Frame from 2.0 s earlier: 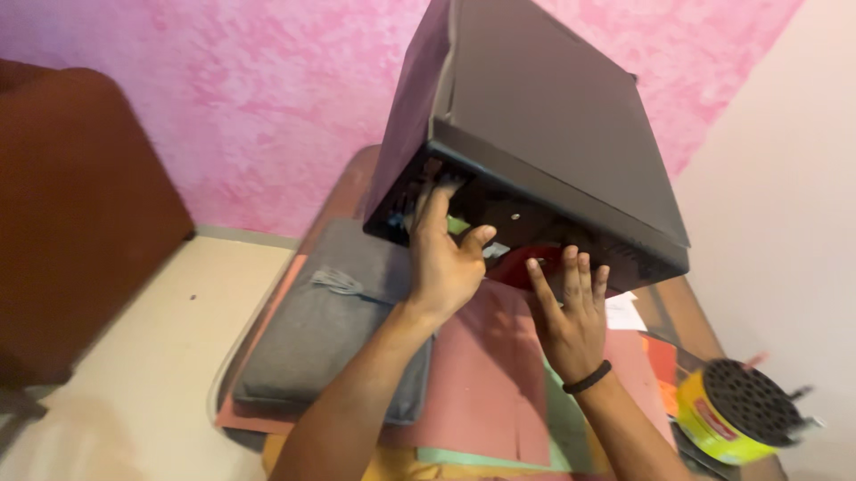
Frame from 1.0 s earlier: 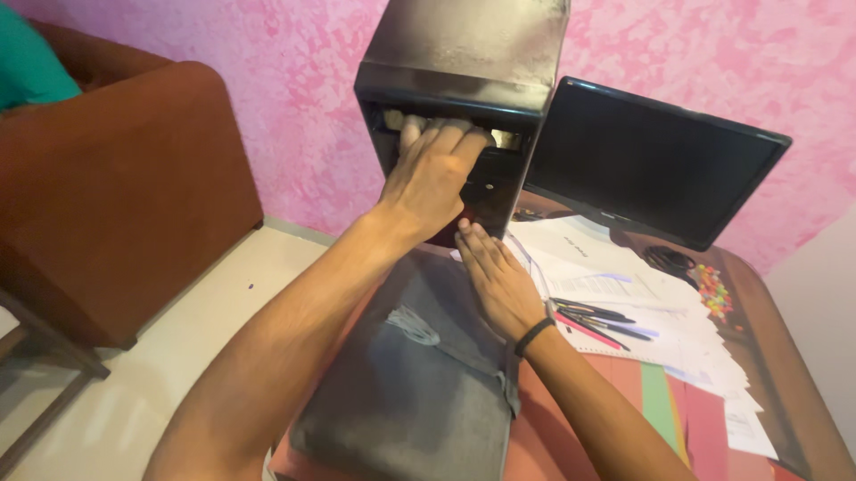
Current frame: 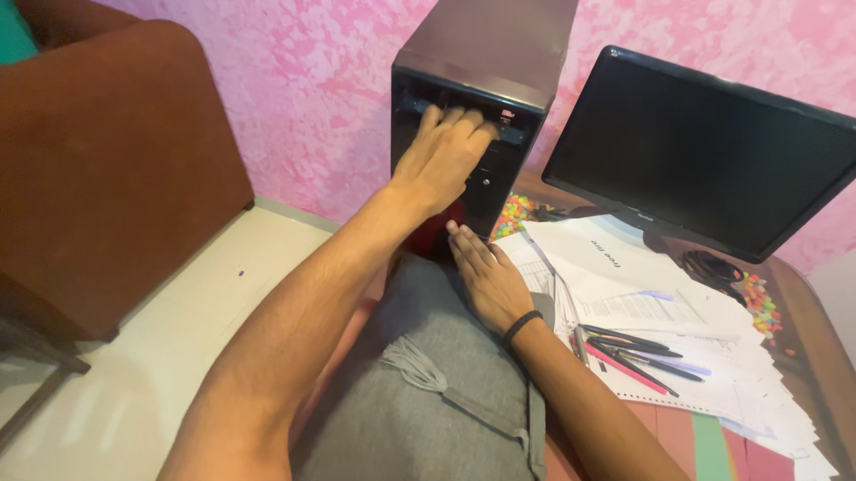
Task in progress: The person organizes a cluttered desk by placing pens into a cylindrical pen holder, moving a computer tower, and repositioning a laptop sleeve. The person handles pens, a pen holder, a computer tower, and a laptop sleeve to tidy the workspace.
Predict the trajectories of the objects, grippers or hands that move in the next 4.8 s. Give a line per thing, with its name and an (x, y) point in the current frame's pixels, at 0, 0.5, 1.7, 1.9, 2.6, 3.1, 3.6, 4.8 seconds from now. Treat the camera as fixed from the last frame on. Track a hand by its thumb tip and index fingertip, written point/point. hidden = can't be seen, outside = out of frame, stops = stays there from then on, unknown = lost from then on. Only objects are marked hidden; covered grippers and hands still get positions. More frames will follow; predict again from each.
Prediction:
black and red computer tower: (479, 114) (481, 121) (478, 152) (480, 151) (483, 149) (485, 145) (489, 144) (492, 148)
left hand: (459, 163)/(492, 133) (470, 171)/(497, 134) (408, 232)/(386, 205) (415, 249)/(398, 219) (416, 251)/(404, 223) (416, 253)/(411, 226) (419, 254)/(414, 221) (423, 255)/(414, 219)
right hand: (469, 276)/(455, 235) (459, 278)/(455, 241) (484, 267)/(509, 235) (481, 273)/(509, 233) (489, 269)/(502, 234) stops

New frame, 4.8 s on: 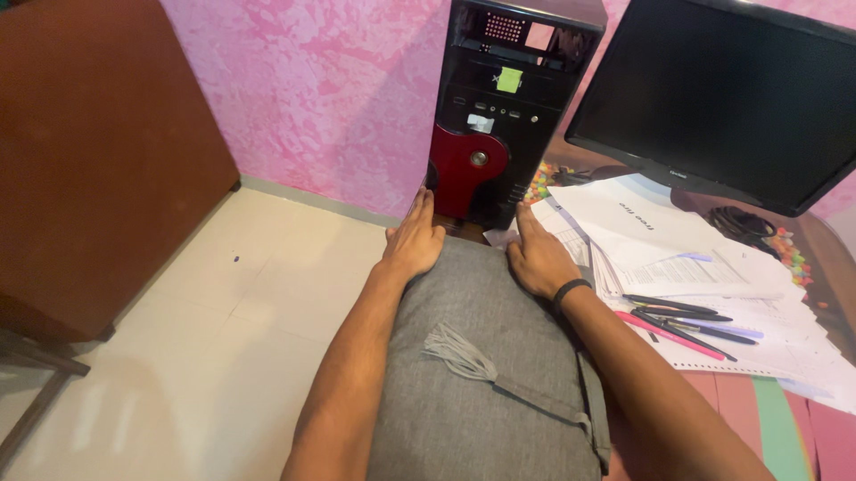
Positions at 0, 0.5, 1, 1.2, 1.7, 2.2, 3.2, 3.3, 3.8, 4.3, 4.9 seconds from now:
black and red computer tower: (510, 107) (512, 109) (517, 110) (509, 107) (513, 112) (518, 115) (523, 117) (523, 118) (531, 140) stops
left hand: (438, 227)/(425, 189) (438, 227)/(426, 190) (438, 227)/(427, 190) (438, 213)/(416, 184) (431, 115)/(429, 117) (443, 122)/(442, 120) (449, 128)/(441, 125) (450, 127)/(442, 124) (439, 130)/(432, 114) (453, 163)/(464, 140) (538, 193)/(525, 262)
right hand: (512, 242)/(526, 200) (512, 243)/(526, 202) (512, 244)/(531, 202) (515, 242)/(543, 199) (588, 151)/(556, 137) (592, 146)/(562, 134) (588, 145)/(562, 132) (587, 146)/(563, 132) (616, 167)/(586, 143) (633, 201)/(589, 169) (833, 239)/(749, 299)

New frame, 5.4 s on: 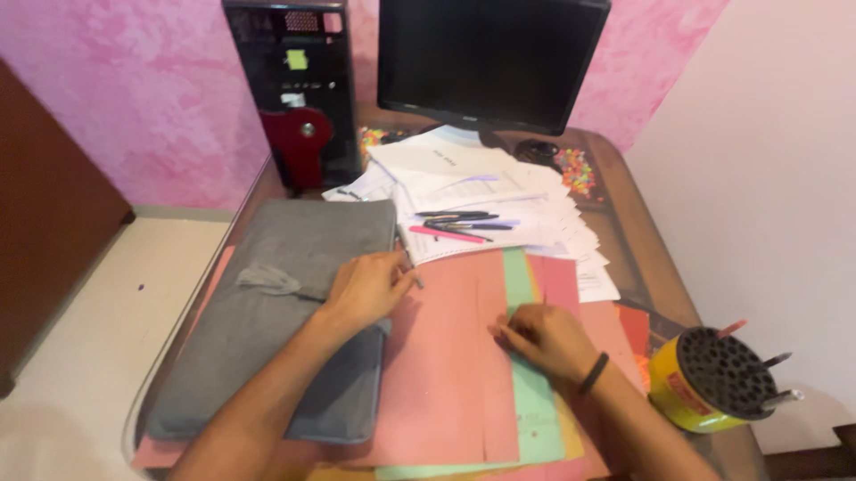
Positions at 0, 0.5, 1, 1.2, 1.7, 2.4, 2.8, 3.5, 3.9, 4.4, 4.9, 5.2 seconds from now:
yellow pen holder with black perforated top: (709, 381) (709, 381) (709, 381) (709, 381) (709, 381) (709, 381) (711, 394) (558, 312) (457, 304) (449, 302) stops
gray pen with blue end: (411, 266) (406, 264) (439, 272) (465, 293) (499, 307) (639, 365) (653, 375) (501, 305) (407, 293) (395, 281) (382, 235) (404, 240)
left hand: (414, 278)/(405, 281) (396, 262)/(408, 254) (429, 285)/(435, 266) (456, 303)/(460, 286) (487, 319)/(489, 307) (651, 358)/(646, 348) (667, 365)/(666, 364) (509, 297)/(507, 292) (403, 314)/(400, 308) (394, 275)/(391, 243) (405, 263)/(409, 267) (415, 265)/(394, 268)
right hand: (500, 331)/(517, 334) (521, 325)/(537, 331) (509, 311)/(515, 304) (513, 311)/(518, 302) (659, 318)/(667, 302) (739, 423)/(847, 378) (710, 429)/(826, 376) (551, 361)/(630, 279) (458, 358)/(502, 260) (466, 336)/(498, 246) (456, 332)/(483, 255) (457, 337)/(481, 259)

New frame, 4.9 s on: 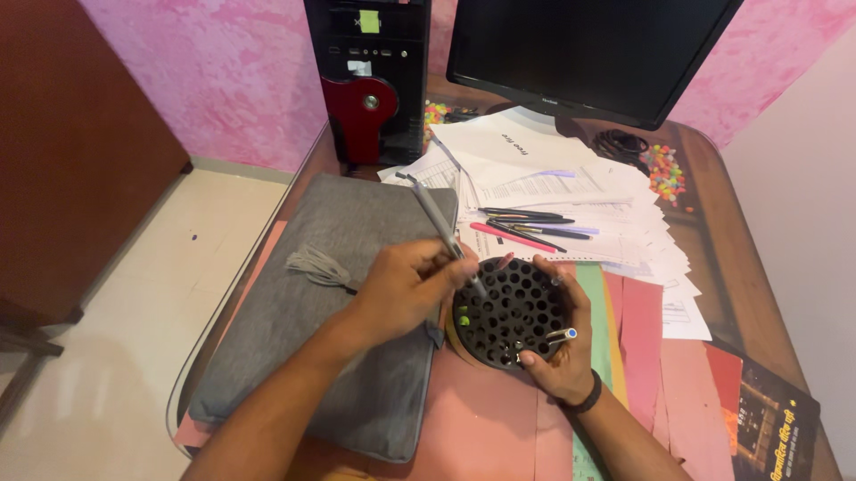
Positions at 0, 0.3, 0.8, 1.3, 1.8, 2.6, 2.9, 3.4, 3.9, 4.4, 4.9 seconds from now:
gray pen with blue end: (444, 232) (471, 242) (486, 278) (472, 276) (481, 278) stops
black pen with yellow clip: (522, 212) (522, 212) (522, 212) (522, 212) (522, 212) (525, 214) (477, 176) (407, 301) (453, 310) (455, 314) (469, 346)
left hand: (468, 268)/(471, 271) (480, 274)/(454, 272) (479, 296)/(473, 283) (482, 293)/(475, 275) (468, 249)/(462, 225) (487, 212)/(490, 208) (454, 171)/(455, 163) (388, 286)/(392, 274) (486, 318)/(477, 299) (479, 321)/(471, 306) (464, 263)/(458, 250)
right hand: (517, 355)/(559, 269) (517, 359)/(555, 272) (509, 381)/(557, 276) (509, 388)/(556, 280) (514, 386)/(561, 279) (513, 386)/(560, 282) (515, 381)/(559, 278) (509, 382)/(558, 275) (507, 384)/(555, 279) (504, 385)/(553, 280) (517, 379)/(572, 281)

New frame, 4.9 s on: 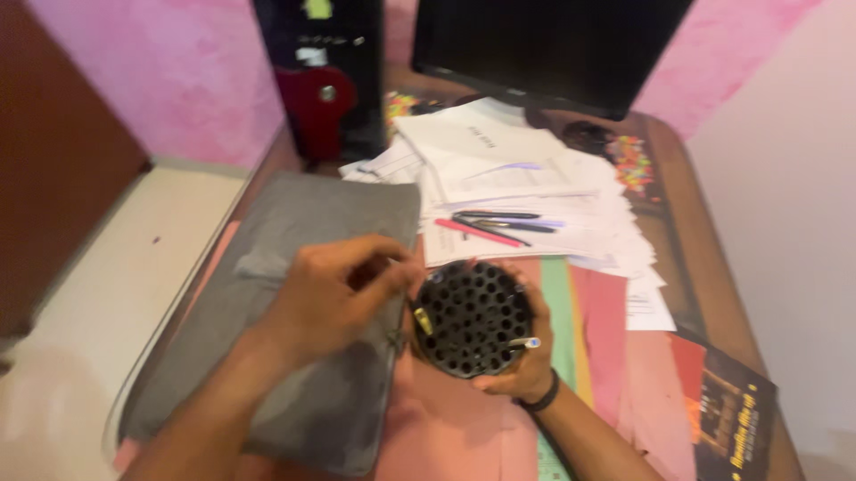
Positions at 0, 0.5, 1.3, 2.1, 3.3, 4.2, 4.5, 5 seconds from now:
yellow pen holder with black perforated top: (472, 319) (479, 315) (471, 343) (469, 341) (470, 349) stops
black pen with peach clip: (498, 215) (489, 224) (494, 224) (484, 231) (465, 293) (461, 305) (459, 329) (459, 333)
left hand: (409, 272)/(404, 258) (457, 229)/(454, 220) (462, 230)/(460, 227) (445, 238)/(446, 229) (471, 300)/(465, 284) (465, 312)/(455, 300) (448, 330)/(451, 320) (448, 337)/(450, 330)
right hand: (474, 386)/(524, 282) (471, 372)/(531, 280) (481, 405)/(519, 297) (481, 410)/(515, 299) stops

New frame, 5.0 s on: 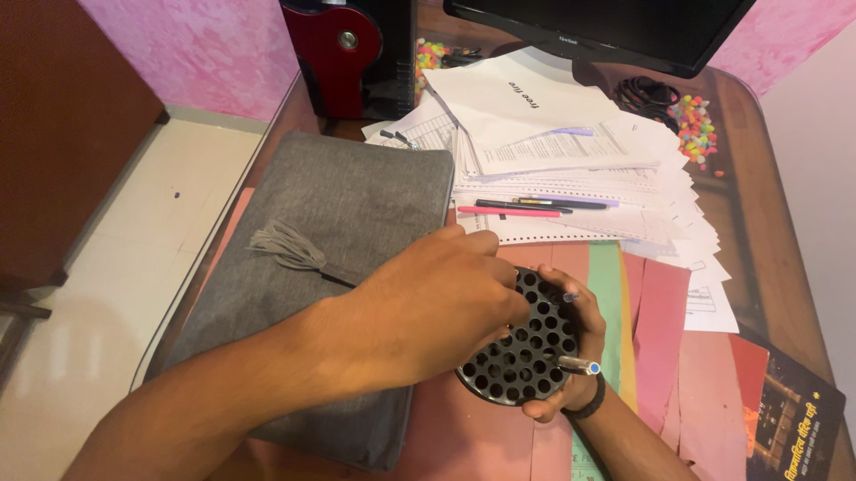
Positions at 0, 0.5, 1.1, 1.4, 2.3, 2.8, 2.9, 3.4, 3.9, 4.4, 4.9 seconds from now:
yellow pen holder with black perforated top: (526, 345) (525, 344) (512, 335) (513, 339) (515, 338) (512, 347) (518, 349) (515, 356) (512, 355) (517, 354) (521, 353)
plain black pen: (523, 206) (523, 206) (523, 206) (523, 209) (538, 168) (523, 317) (509, 308) (532, 305) (528, 303) (532, 307) (536, 301)
left hand: (501, 339)/(502, 330) (491, 334)/(495, 326) (493, 239)/(492, 225) (492, 200)/(491, 191) (509, 197)/(507, 185) (527, 354)/(533, 321) (550, 357)/(547, 329) (548, 343)/(548, 326) (517, 327)/(535, 315) (527, 321)/(535, 310) (529, 313)/(529, 306)

